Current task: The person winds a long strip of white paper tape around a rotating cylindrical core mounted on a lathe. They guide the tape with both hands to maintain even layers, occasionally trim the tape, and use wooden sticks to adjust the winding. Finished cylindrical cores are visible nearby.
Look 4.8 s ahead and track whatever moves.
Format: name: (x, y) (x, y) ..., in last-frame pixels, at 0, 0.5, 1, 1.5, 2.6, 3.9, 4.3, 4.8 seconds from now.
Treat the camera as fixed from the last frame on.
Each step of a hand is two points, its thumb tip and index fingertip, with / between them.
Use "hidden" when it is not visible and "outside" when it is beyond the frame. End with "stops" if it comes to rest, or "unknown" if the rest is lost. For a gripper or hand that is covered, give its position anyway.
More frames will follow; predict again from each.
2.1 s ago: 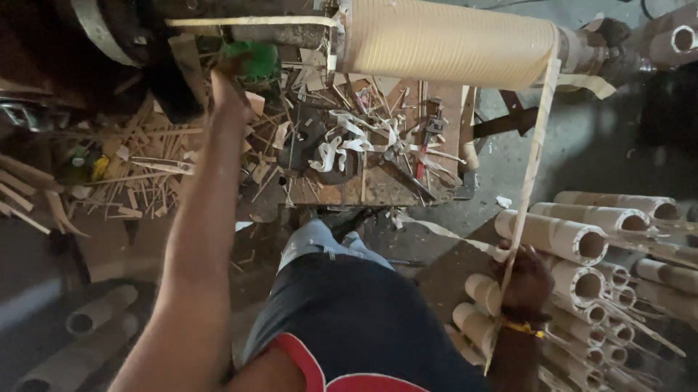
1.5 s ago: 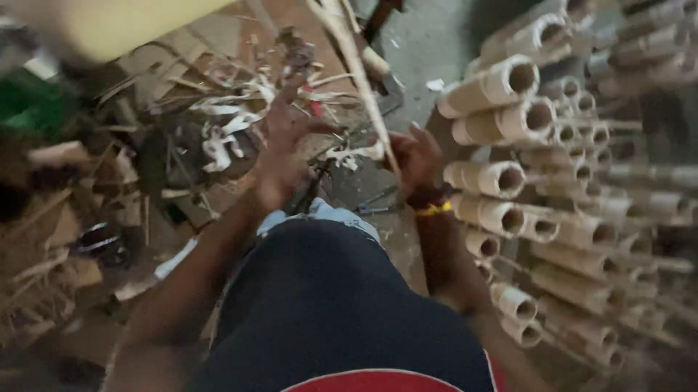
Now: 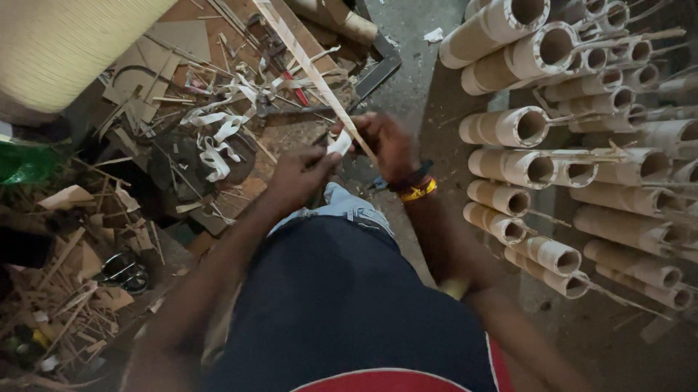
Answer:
cream wound cylindrical coil: (60, 44) (60, 44) (60, 44) outside (58, 11) (63, 10) outside outside
long stiff paper-wrapped strip: (322, 85) (315, 74) (312, 73) (287, 47) (296, 57) (292, 34) (290, 44) (273, 30)
white tape length: (340, 144) (375, 184) (351, 145) (357, 134) (371, 148) (359, 123) (357, 127) (349, 115)
left hand: (338, 158)/(332, 170) (385, 163)/(380, 172) (307, 169)/(305, 173) outside outside outside outside outside
right hand: (378, 113)/(349, 126) (344, 152)/(347, 136) (361, 128)/(353, 125) (356, 129)/(339, 139) (365, 133)/(349, 147) (353, 108)/(340, 122) (349, 112)/(335, 127) (339, 100)/(327, 120)

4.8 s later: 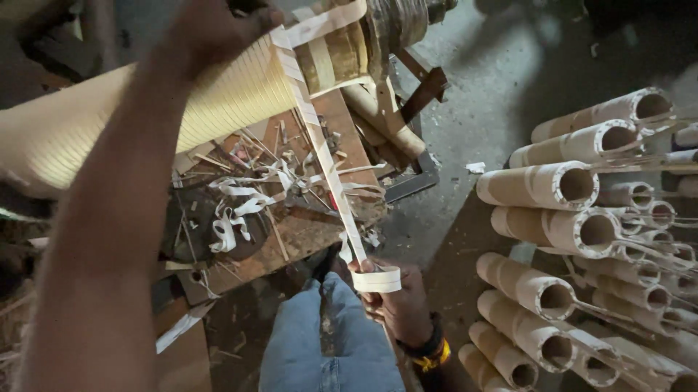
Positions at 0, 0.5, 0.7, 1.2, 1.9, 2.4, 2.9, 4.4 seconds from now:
cream wound cylindrical coil: (174, 109) (156, 112) (149, 113) (146, 111) (153, 112) (157, 112) hidden (147, 103)
long stiff paper-wrapped strip: (330, 174) (341, 175) (341, 176) (344, 184) (340, 178) (352, 215) (381, 269) (346, 247)
white tape length: (375, 281) (378, 272) (373, 258) (367, 242) (347, 198) (339, 168) (347, 162) (319, 171)
metal hammer: (309, 209) (309, 209) (309, 209) (309, 209) (309, 209) (309, 209) (309, 209) (123, 55)
right hand: (370, 264)/(350, 274) (374, 257)/(355, 261) (370, 245)/(350, 250) (366, 229)/(348, 236) (347, 186)/(330, 195) (338, 157)/(321, 166) (334, 162)/(336, 169) (314, 159)/(301, 176)

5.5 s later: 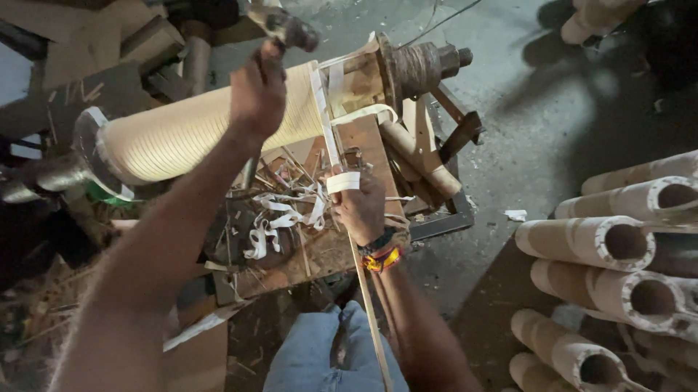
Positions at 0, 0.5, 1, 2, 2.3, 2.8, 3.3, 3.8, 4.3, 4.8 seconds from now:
long stiff paper-wrapped strip: (358, 261) (364, 259) (367, 252) (367, 243) (368, 236) (368, 227) (373, 229) (382, 235) (374, 261) (371, 180)
white tape length: (342, 182) (342, 170) (341, 153) (336, 134) (337, 123) (331, 111) (334, 111) (344, 124) (320, 147) (328, 133)
metal hammer: (270, 60) (250, 60) (255, 52) (284, 58) (287, 51) (328, 40) (314, 60) (249, 233) (261, 245) hidden
left hand: (275, 46)/(281, 68) (242, 30)/(265, 65) (260, 4)/(272, 39) (286, 43)/(286, 59) (292, 44)/(292, 55) (319, 49)/(316, 53) (314, 34)/(314, 59) (261, 235)/(266, 228) (268, 238)/(263, 245) (299, 127)/(325, 137)
right hand: (340, 171)/(329, 182) (338, 157)/(331, 173) (339, 140)/(335, 159) (336, 121)/(330, 138) (334, 105)/(331, 121) (328, 90)/(330, 117) (335, 93)/(333, 115) (354, 97)/(351, 118) (338, 137)/(321, 119) (327, 176)/(314, 148)

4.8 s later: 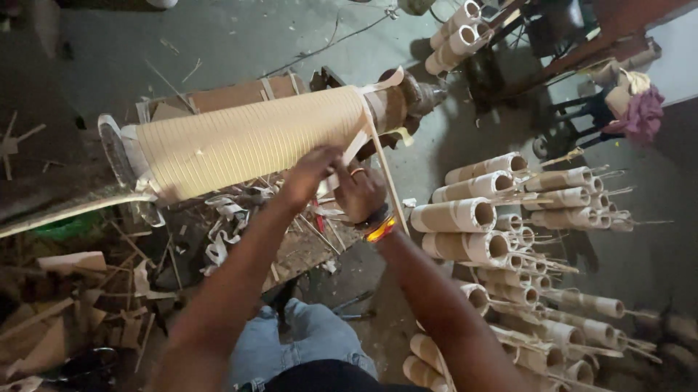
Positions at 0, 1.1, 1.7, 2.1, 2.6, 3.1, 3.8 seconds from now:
long stiff paper-wrapped strip: (390, 185) (393, 206) (398, 201) (396, 178) (396, 178) (396, 178) hidden
white tape length: (354, 147) (339, 161) (351, 167) (348, 180) (365, 167) (309, 207) hidden
left hand: (339, 141)/(350, 150) (337, 162)/(319, 180) (346, 170)/(331, 178) (350, 183)/(344, 201) (360, 195)/(357, 199) (322, 181)/(311, 185) (267, 189)/(256, 181)
right hand: (343, 182)/(337, 159) (362, 134)/(364, 138) (381, 149)/(370, 153) (367, 163)/(360, 158) (388, 155)/(387, 155) (275, 321)/(271, 313) (337, 220)/(334, 215)

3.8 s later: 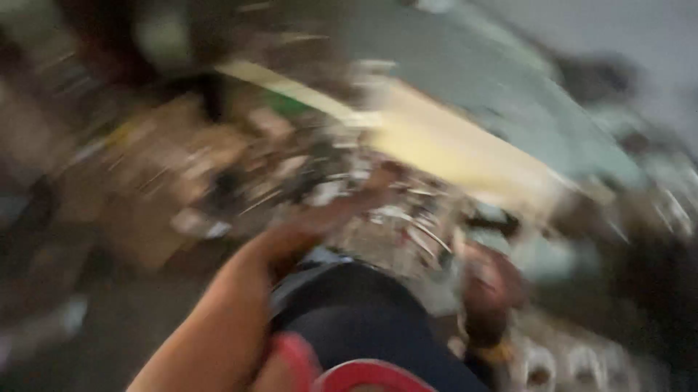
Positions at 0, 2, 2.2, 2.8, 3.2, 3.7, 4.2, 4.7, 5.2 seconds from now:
thin wooden sticks bunch: hidden hidden hidden hidden hidden outside (23, 179) (118, 184) outside
left hand: (414, 185)/(411, 173) outside outside outside outside outside (64, 209)/(76, 210) (224, 271)/(234, 256) (267, 360)/(274, 337)
right hand: (469, 250)/(467, 244) (407, 197)/(413, 199) (401, 205)/(407, 206) (395, 219)/(402, 219) (399, 205)/(405, 202) (394, 204)/(400, 200) (374, 214)/(378, 207) (209, 274)/(208, 248) (292, 345)/(285, 335)

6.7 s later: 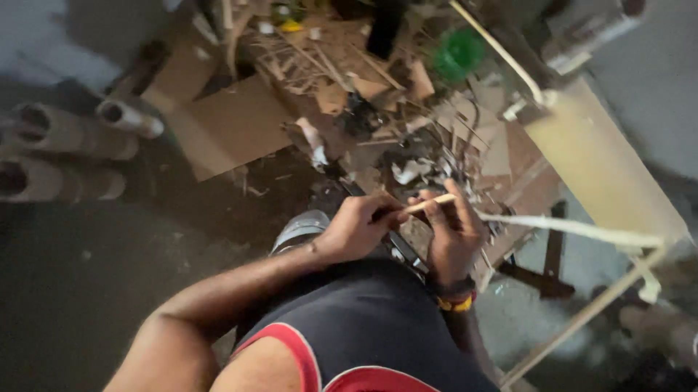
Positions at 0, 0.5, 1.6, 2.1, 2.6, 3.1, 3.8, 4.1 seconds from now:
thin wooden sticks bunch: (428, 204) (407, 170) (344, 160) (365, 175) (373, 172) (393, 190) (455, 209) (368, 246)
thin wooden stick: hidden hidden hidden outside outside outside (285, 160) (342, 251)
left hand: (402, 215)/(400, 212) (379, 186)/(384, 188) (313, 98)/(312, 99) outside (225, 11)/(222, 4) (179, 15)/(179, 26) (439, 227)/(478, 180) (462, 229)/(473, 218)
right hand: (428, 201)/(443, 176) (406, 169)/(431, 146) (433, 126)/(452, 114) (459, 149)/(482, 139) (455, 150)/(473, 138) (480, 183)/(502, 174) (452, 219)/(475, 208) (464, 239)/(486, 226)

